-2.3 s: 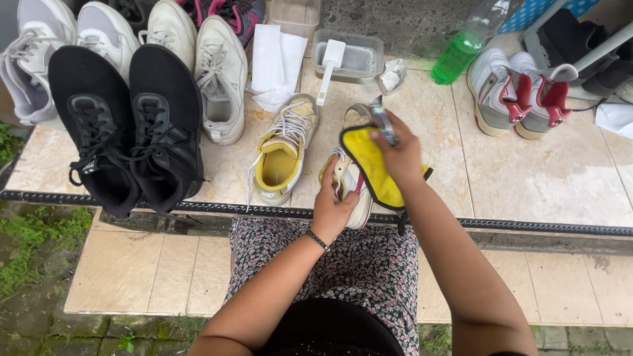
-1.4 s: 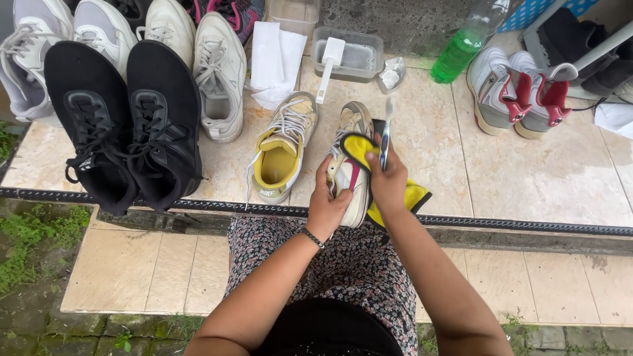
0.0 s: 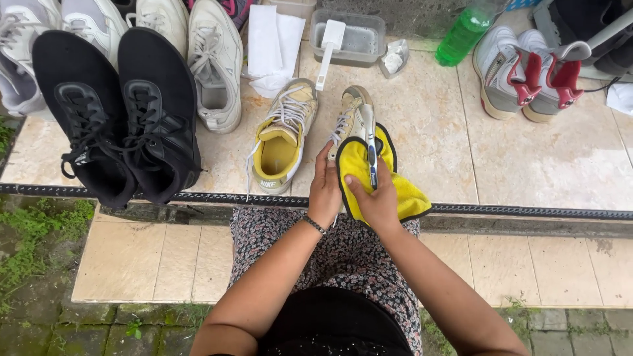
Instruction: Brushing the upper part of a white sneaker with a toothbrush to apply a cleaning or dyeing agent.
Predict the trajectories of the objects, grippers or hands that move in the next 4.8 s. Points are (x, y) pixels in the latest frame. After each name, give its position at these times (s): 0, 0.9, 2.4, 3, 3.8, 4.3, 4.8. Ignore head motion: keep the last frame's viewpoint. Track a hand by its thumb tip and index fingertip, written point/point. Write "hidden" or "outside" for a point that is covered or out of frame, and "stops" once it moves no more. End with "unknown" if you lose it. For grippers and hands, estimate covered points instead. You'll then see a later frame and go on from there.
white and yellow sneaker with pink swoosh: (348, 131) (349, 150) (345, 142) (334, 136) (338, 137) (339, 138) (343, 137)
yellow cloth with dark trim: (384, 182) (393, 163) (405, 163) stops
white and dark toothbrush: (371, 150) (415, 79) (402, 175) (368, 225) (363, 192) (363, 178) (367, 164)
left hand: (325, 161)/(328, 141) (342, 163)/(328, 144) (356, 179)/(344, 164) (344, 178)/(331, 157) (345, 180)/(333, 149) (345, 176)/(336, 143) (339, 178)/(335, 144)
right hand: (343, 175)/(370, 153) (402, 95)/(407, 109) (395, 190)/(386, 179) (378, 237)/(369, 213) (374, 210)/(367, 183) (378, 192)/(368, 169) (379, 186)/(373, 164)

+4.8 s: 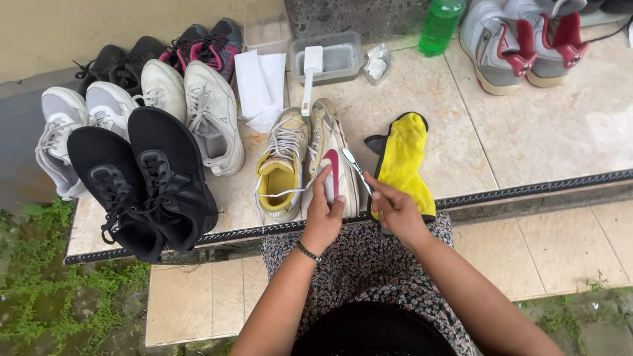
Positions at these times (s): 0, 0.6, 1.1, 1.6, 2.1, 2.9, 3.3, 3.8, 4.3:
white and yellow sneaker with pink swoosh: (332, 156) (328, 159) (331, 159) (331, 161) (322, 161) (331, 169) (332, 161) (330, 164) (333, 149)
white and dark toothbrush: (362, 177) (361, 180) (354, 161) (353, 163) (363, 210) (365, 193) (356, 210) (368, 178) (376, 208)
left hand: (337, 196)/(327, 165) (332, 196)/(324, 164) (330, 198)/(326, 166) (328, 198)/(324, 169) (312, 179)/(305, 154) (309, 173)/(325, 161) (311, 171)/(328, 161) (313, 176)/(327, 161) (338, 179)/(324, 145)
right hand: (379, 195)/(368, 175) (376, 200)/(362, 178) (371, 178)/(360, 159) (372, 183)/(360, 163) (388, 229)/(368, 210) (389, 208)/(368, 194) (378, 212)/(360, 205) (389, 193)/(373, 178) (391, 244)/(383, 211)

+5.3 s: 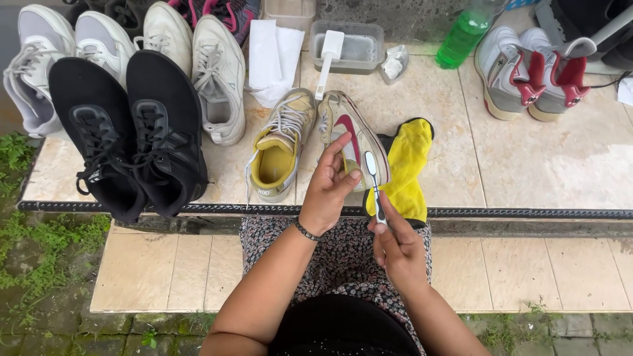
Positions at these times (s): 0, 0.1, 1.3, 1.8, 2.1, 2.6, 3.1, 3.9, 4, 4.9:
white and dark toothbrush: (377, 193) (376, 197) (370, 200) (370, 204) (367, 193) (373, 212) (372, 218) (381, 209) (378, 214) (372, 202)
left hand: (359, 172)/(348, 136) (357, 171)/(346, 135) (360, 201)/(357, 171) (357, 196)/(352, 165) (358, 195)/(353, 163) (356, 196)/(352, 163) (356, 196)/(352, 163) (359, 187)/(349, 167) (359, 186)/(349, 166) (354, 188)/(345, 169)
right hand: (379, 232)/(383, 199) (379, 236)/(382, 203) (375, 229)/(375, 200) (377, 234)/(373, 206) (375, 219)/(372, 192) (380, 238)/(375, 210) (382, 245)/(376, 219) (391, 223)/(382, 199) (388, 230)/(379, 206) (388, 227)/(377, 205)

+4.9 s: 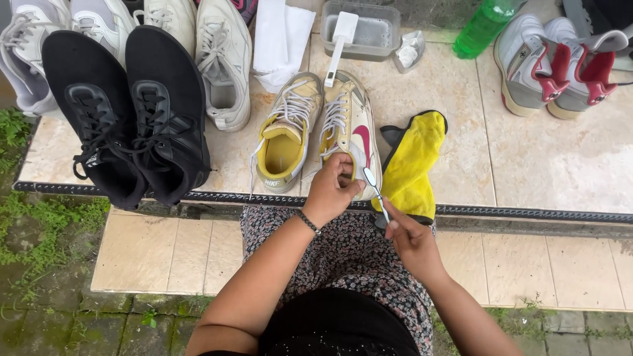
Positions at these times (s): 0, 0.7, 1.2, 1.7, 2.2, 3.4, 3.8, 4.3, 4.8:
white and dark toothbrush: (380, 199) (369, 163) (366, 172) (435, 81) (418, 63) (419, 63) (431, 71) (436, 77) (395, 180)
right hand: (395, 225)/(385, 202) (387, 191)/(375, 167) (384, 197)/(372, 175) (445, 104)/(438, 82) (426, 74)/(415, 61) (427, 75)/(417, 62) (441, 76)/(435, 62) (442, 81)/(437, 66) (406, 197)/(399, 171)

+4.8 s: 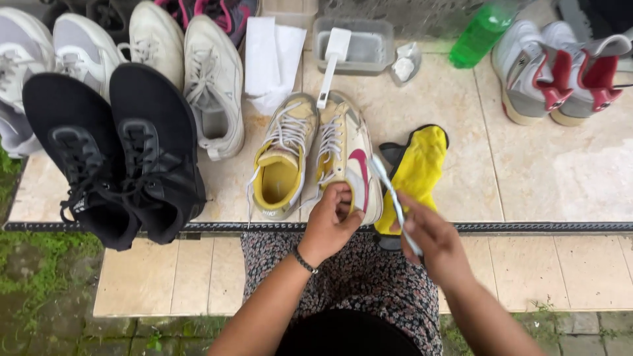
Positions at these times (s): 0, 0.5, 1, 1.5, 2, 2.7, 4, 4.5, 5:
white and dark toothbrush: (397, 206) (382, 216) (378, 217) (377, 226) (377, 227) (369, 188) (370, 179) (371, 183) (371, 194)
right hand: (409, 225)/(400, 197) (395, 245)/(386, 218) (391, 249)/(382, 224) (391, 257)/(382, 232) (389, 259)/(382, 234) (386, 215)/(375, 192) (385, 197)/(370, 180) (395, 207)/(380, 187) (393, 223)/(378, 201)

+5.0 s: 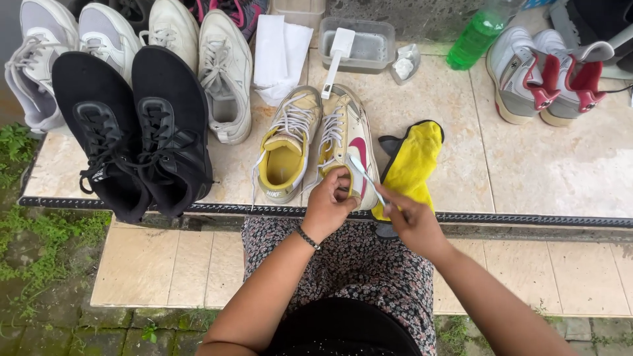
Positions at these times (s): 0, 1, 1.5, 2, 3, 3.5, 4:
white and dark toothbrush: (369, 181) (377, 209) (376, 209) (372, 204) (369, 188) (365, 189) (419, 178)
right hand: (389, 210)/(375, 188) (397, 231)/(383, 214) (395, 233)/(380, 212) (389, 228)/(375, 206) (387, 211)/(374, 189) (383, 213)/(371, 193) (414, 204)/(422, 178)

